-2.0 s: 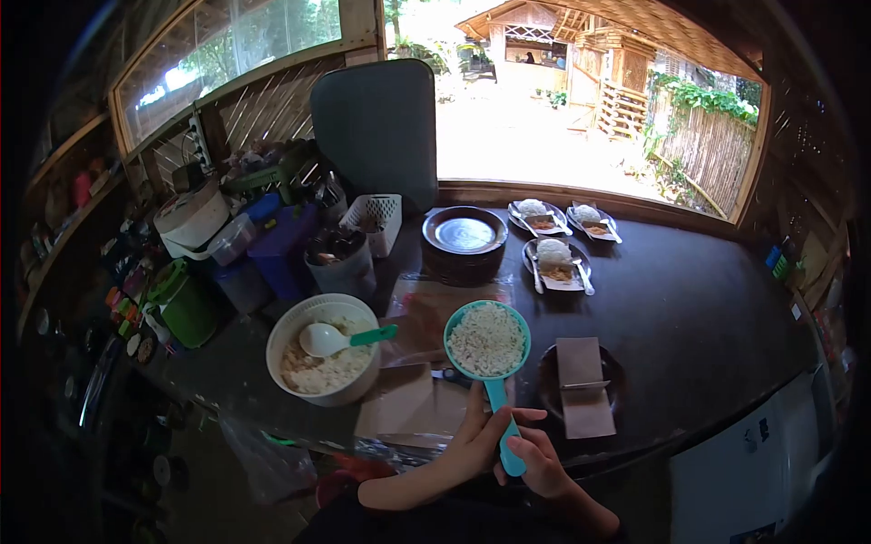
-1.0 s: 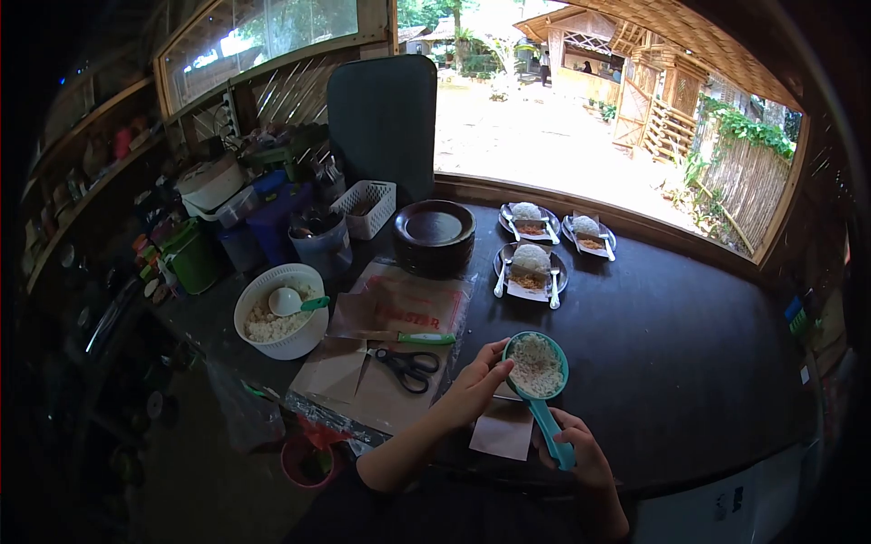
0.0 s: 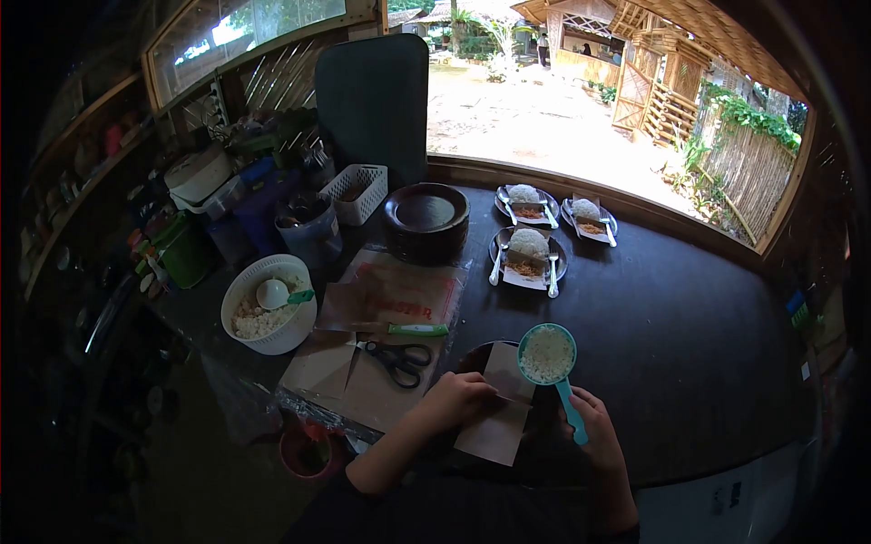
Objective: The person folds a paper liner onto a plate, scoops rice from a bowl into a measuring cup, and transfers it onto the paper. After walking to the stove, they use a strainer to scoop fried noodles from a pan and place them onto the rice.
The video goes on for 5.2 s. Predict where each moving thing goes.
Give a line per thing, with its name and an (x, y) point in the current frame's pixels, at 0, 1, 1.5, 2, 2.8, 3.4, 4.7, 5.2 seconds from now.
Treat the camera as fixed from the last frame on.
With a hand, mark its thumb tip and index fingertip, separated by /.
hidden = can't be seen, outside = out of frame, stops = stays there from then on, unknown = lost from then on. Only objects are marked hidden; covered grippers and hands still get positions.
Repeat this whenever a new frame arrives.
teal measuring scoop: (550, 364) (513, 376) (514, 378) (515, 375) (539, 364) (510, 373) (258, 296) (266, 293)
folded brown paper liner: (499, 404) (498, 417) (499, 418) (500, 418) (501, 415) (492, 421) stops
portion of white rice: (547, 354) hidden hidden hidden (497, 377) stops
left hand: (489, 403)/(493, 395) (491, 404)/(493, 398) (486, 406)/(492, 400) (483, 413)/(488, 407) (474, 405)/(478, 390) (462, 432)/(473, 411) (223, 334)/(237, 315) (233, 328)/(240, 317)
right hand: (573, 398)/(562, 392) (543, 412)/(540, 386) (545, 415)/(543, 389) (544, 414)/(547, 387) (566, 414)/(582, 382) (536, 421)/(519, 404) (224, 333)/(242, 311) (228, 308)/(239, 321)

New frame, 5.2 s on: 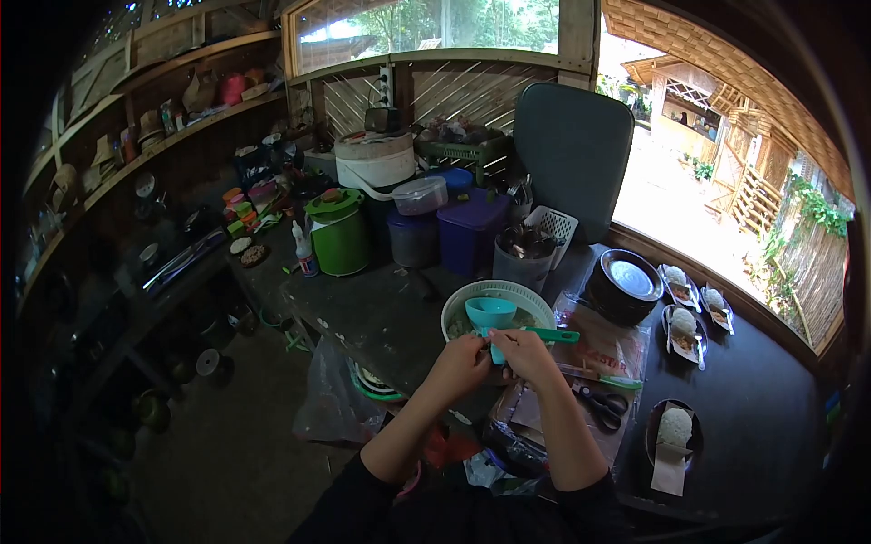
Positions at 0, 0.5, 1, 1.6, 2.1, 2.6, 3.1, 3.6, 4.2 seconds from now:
left hand: (485, 354)/(490, 343) (469, 362)/(477, 341) (305, 461)/(309, 433) (223, 531)/(215, 518) (169, 455)/(168, 449) (156, 360)/(157, 355) (136, 300)/(138, 297) (162, 254)/(165, 253) (160, 245)/(163, 245)
right hand: (493, 332)/(489, 346) (511, 348)/(521, 342) (390, 439)/(370, 405) (241, 517)/(233, 513) (177, 444)/(176, 445) (167, 350)/(164, 350) (156, 291)/(154, 294) (173, 250)/(171, 251) (183, 227)/(181, 229)

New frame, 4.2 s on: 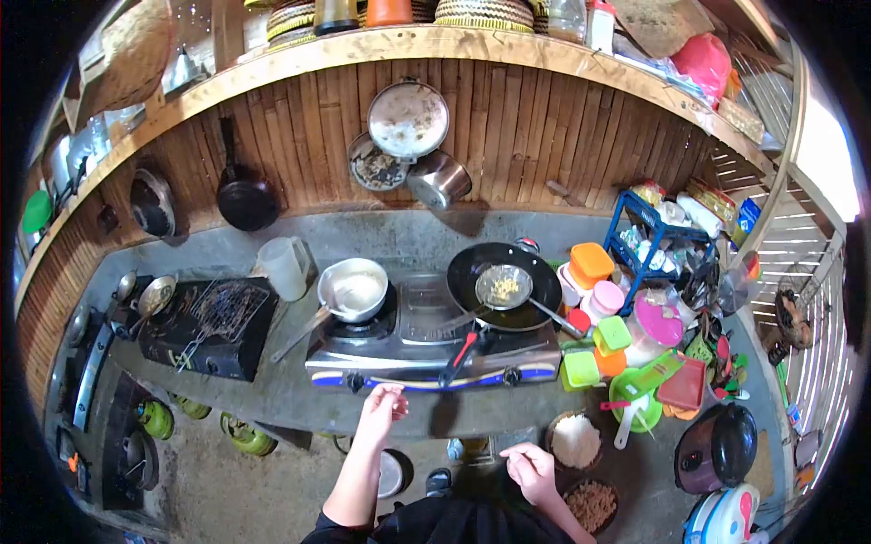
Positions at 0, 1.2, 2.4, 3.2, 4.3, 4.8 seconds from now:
metal mesh strainer: (504, 287) (513, 243) (502, 271) (502, 267) (502, 234) (505, 222)
fried noodles: (504, 290) (514, 242) (502, 270) (502, 266) (502, 233) (505, 220)
left hand: (395, 390)/(401, 388) (487, 316)/(484, 323) (504, 338)/(506, 340) (505, 342)/(506, 345) (506, 327)/(509, 331) (509, 327)/(513, 329)
right hand: (511, 457)/(501, 455) (489, 314)/(477, 318) (498, 335)/(490, 339) (501, 336)/(491, 340) (503, 322)/(491, 323) (507, 317)/(496, 319)

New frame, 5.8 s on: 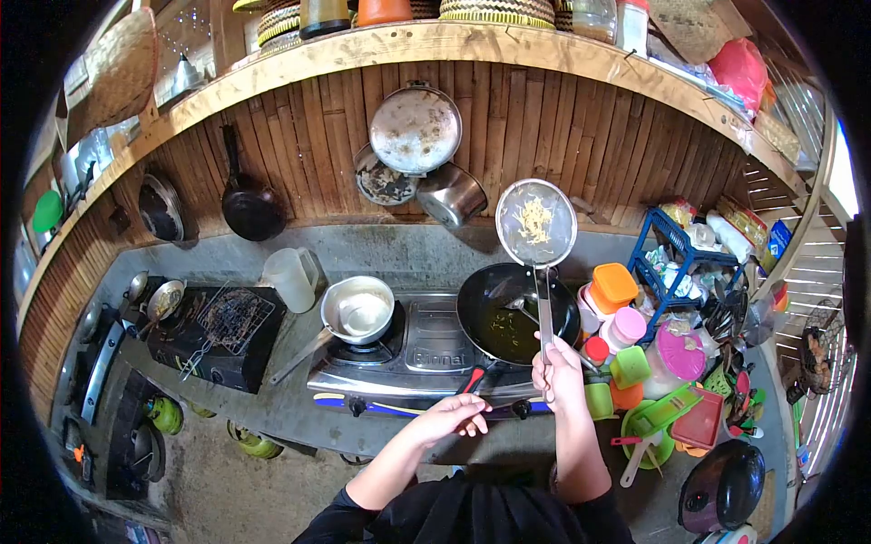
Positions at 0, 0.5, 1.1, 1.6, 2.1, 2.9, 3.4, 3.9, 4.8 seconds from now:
metal mesh strainer: (535, 224) (532, 233) (514, 277) (518, 285) (516, 293) (537, 255) (519, 285) (518, 292) (608, 394)
fried noodles: (533, 220) (531, 229) (513, 276) (515, 283) (516, 292) (535, 252) (518, 284) (516, 291) (606, 393)
left hand: (480, 404)/(489, 411) (442, 394)/(451, 394) (446, 400)/(454, 399) (451, 407)/(457, 407) (460, 413)/(467, 413) (453, 425)/(465, 417) (451, 420)/(463, 415) (445, 422)/(456, 418) (515, 496)/(524, 500)
right hand: (550, 345)/(536, 337) (556, 343)/(543, 339) (543, 371)/(532, 370) (545, 376)/(534, 375) (546, 381)/(537, 380) (565, 362)/(555, 367) (548, 383)/(537, 385) (546, 387)/(535, 387) (571, 512)/(563, 514)

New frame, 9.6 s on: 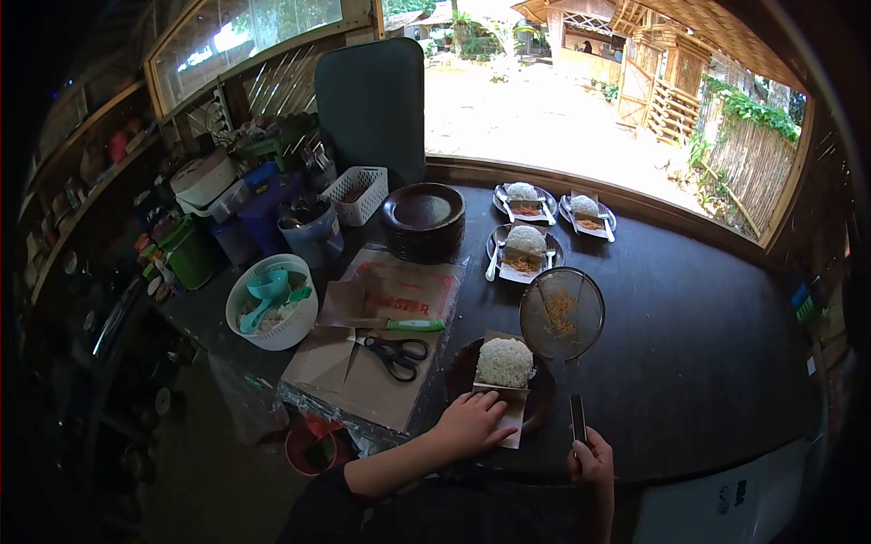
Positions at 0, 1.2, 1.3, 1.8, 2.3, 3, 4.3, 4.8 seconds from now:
metal mesh strainer: (562, 313) (514, 393) (510, 395) (507, 393) (505, 395) stops
fried noodles: (561, 311) (503, 394) (498, 397) (480, 409) stops
left hand: (512, 429)/(502, 405) (473, 467)/(477, 437) (472, 469)/(477, 438) (469, 473)/(477, 441) unknown
right hand: (578, 443)/(571, 433) (602, 478)/(601, 461) stops

